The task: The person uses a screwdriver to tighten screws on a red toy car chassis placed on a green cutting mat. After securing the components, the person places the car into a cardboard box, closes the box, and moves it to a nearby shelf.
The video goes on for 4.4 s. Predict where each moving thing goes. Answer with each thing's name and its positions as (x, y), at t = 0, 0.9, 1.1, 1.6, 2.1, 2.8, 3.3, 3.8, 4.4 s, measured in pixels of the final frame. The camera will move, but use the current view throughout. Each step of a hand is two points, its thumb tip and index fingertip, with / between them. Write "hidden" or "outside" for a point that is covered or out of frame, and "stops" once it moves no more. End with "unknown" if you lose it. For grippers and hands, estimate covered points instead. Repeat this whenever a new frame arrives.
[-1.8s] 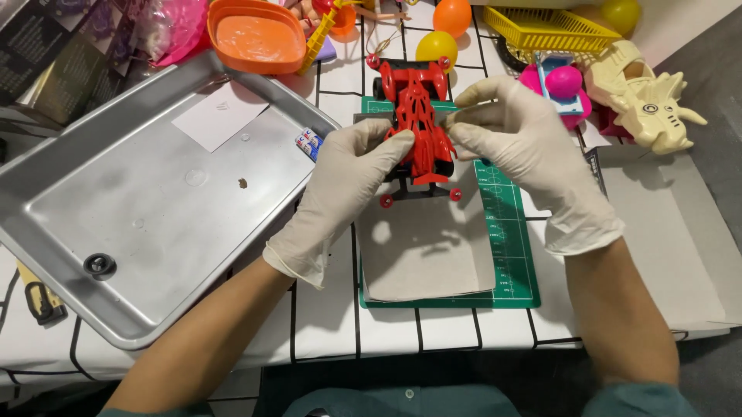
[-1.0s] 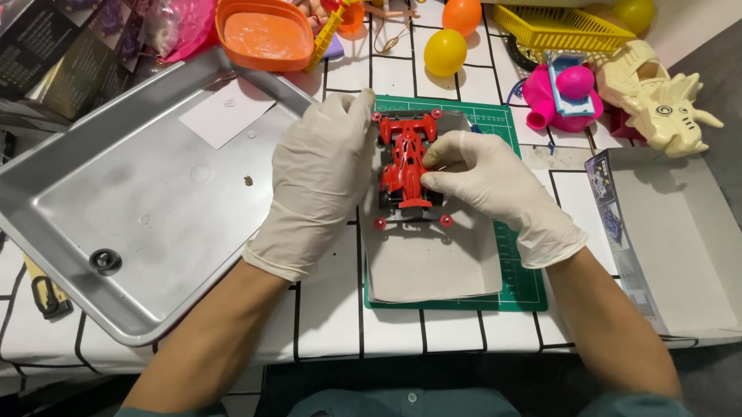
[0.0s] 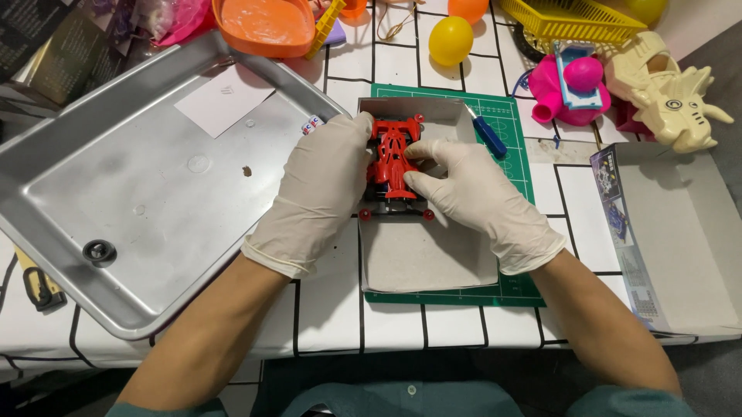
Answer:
left hand: (366, 154)/(364, 142) (318, 69)/(294, 112) (313, 96)/(296, 109) (288, 135)/(298, 120) (303, 147)/(304, 147) (326, 123)/(325, 106) (365, 133)/(357, 132) (366, 133)/(354, 139) (368, 133)/(350, 141)
right hand: (413, 179)/(406, 156) (498, 109)/(498, 99) (519, 98)/(518, 89) (513, 109)/(511, 99) (501, 120)/(506, 107) (493, 141)/(490, 119) (490, 141)/(490, 120) (494, 142)/(492, 119) (509, 139)/(507, 117)

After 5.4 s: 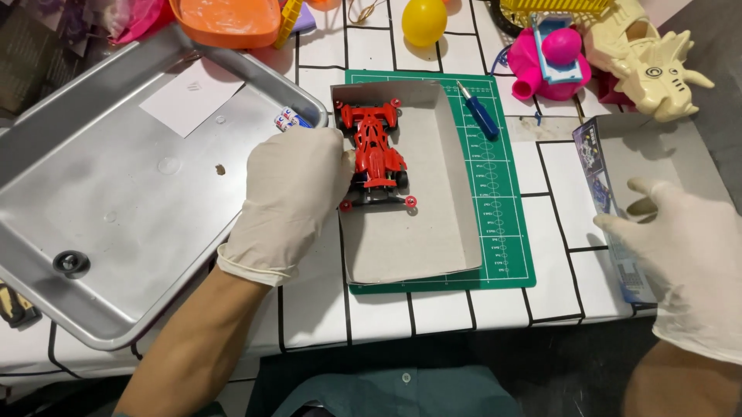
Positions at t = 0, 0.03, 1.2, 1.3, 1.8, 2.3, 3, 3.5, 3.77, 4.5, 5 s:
gray cardboard box base: (406, 183) (406, 184) (444, 276) stops
box lid with blue race car picture: (655, 197) (655, 197) (525, 135) (490, 137) (426, 164) (433, 166) (433, 160) (432, 159) (440, 178) (437, 159) (440, 158)
left hand: (325, 160)/(322, 169) (324, 160)/(323, 169) (373, 104)/(384, 26) (362, 89)/(371, 38) (365, 116)/(363, 89) (368, 111)/(351, 95) (368, 108)/(358, 77) (375, 114)/(365, 81) (388, 125)/(360, 101) (381, 98)/(344, 74) (382, 97)/(346, 94)
right hand: (593, 213)/(632, 179) (595, 218)/(630, 185) (664, 138)/(668, 91) (611, 151)/(581, 99) (505, 172)/(482, 145) (507, 164)/(487, 141) (501, 149)/(487, 124) (498, 147)/(485, 123) (507, 164)/(493, 136) (503, 140)/(487, 122) (499, 136)/(482, 129)

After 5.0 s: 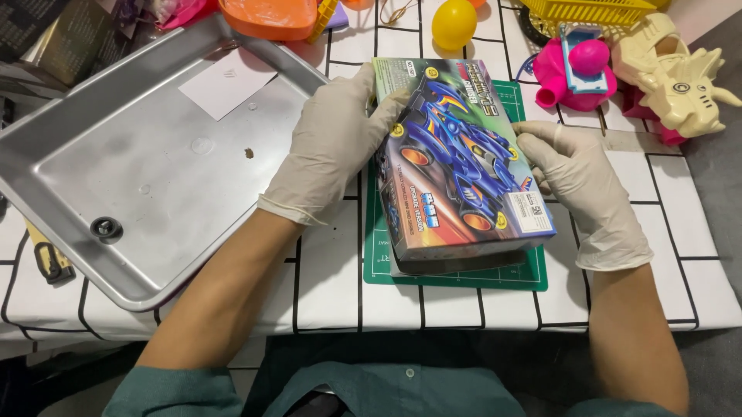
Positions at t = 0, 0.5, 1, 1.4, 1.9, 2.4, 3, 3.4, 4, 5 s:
box lid with blue race car picture: (459, 153) (456, 168) (449, 171) (457, 167) (460, 167) (460, 167) (454, 166) (452, 162) (447, 164) (445, 168)
left hand: (406, 92)/(371, 89) (429, 180)/(399, 104) (378, 286)/(395, 195) (389, 268)/(408, 213) (385, 271)/(407, 210) (383, 262)/(408, 205) (507, 243)/(522, 226) (507, 228)/(515, 224) (496, 295)/(474, 202) (427, 164)/(387, 111)
right hand: (518, 138)/(501, 130) (523, 203)/(518, 146) (526, 257)/(522, 175) (537, 248)/(528, 168) (529, 253)/(525, 172) (532, 255)/(526, 181) (515, 257)/(510, 190) (512, 258)/(518, 187) (504, 262)/(521, 187) (497, 180)/(502, 138)

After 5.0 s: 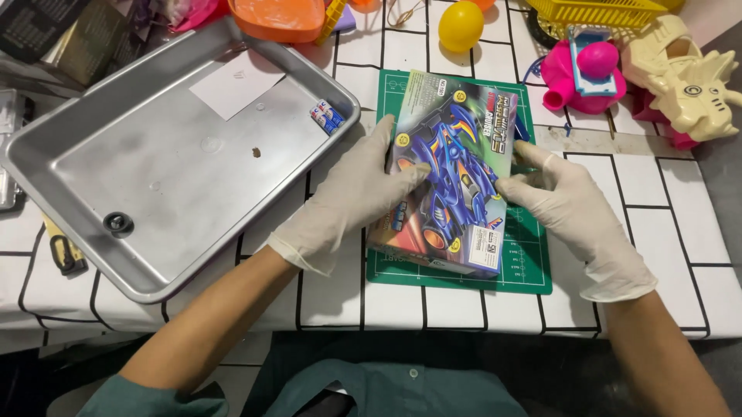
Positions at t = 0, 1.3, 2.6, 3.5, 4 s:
box lid with blue race car picture: (446, 171) (470, 143) (462, 138) (469, 116) (484, 138)
left hand: (428, 168)/(390, 114) (408, 109)/(399, 75) (411, 106)/(391, 92) (416, 104)/(398, 81) (431, 122)/(416, 78)
right hand: (498, 185)/(505, 142) (552, 130)/(532, 104) (512, 164)/(514, 151) (602, 245)/(611, 217) (602, 253)/(621, 223)

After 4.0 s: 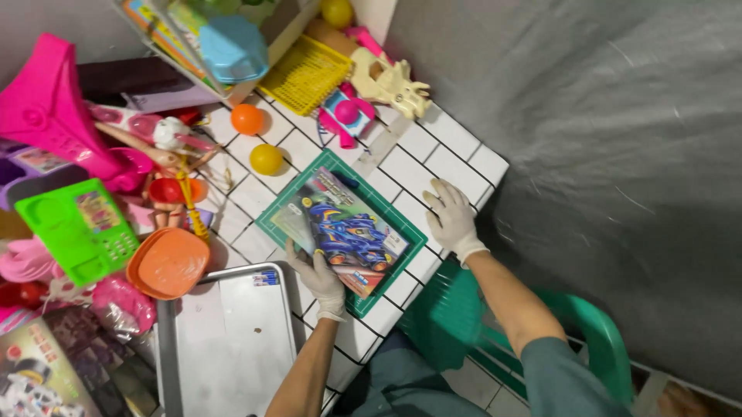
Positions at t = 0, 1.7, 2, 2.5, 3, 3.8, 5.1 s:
box lid with blue race car picture: (342, 233) (570, 376) outside outside outside outside outside
green plastic chair: (499, 324) (476, 337) (516, 361) stops
left hand: (317, 253)/(288, 239) (532, 389)/(512, 341) outside outside outside outside outside
right hand: (427, 212)/(422, 194) outside outside outside outside outside outside

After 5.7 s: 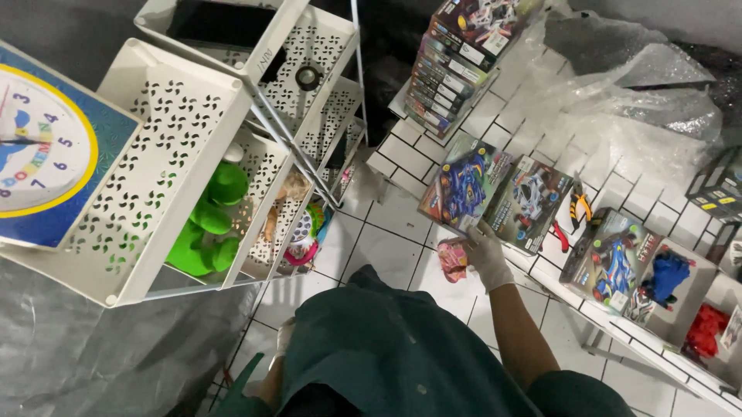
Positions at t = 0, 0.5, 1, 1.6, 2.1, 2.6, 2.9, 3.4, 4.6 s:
box lid with blue race car picture: (466, 182) (485, 172) (540, 196) (536, 204) (537, 206) (537, 206) (537, 206) hidden hidden
left hand: (303, 321)/(307, 320) (308, 311)/(315, 315) (300, 310)/(307, 310) (302, 338)/(306, 331) (308, 375)/(304, 363) (290, 386)/(298, 385) (212, 389)/(217, 376) outside outside
right hand: (467, 228)/(468, 218) (479, 226)/(478, 217) (562, 269)/(554, 261) (542, 241)/(551, 234) (558, 273)/(568, 261) (440, 312)/(438, 304) (320, 352)/(316, 337) outside outside

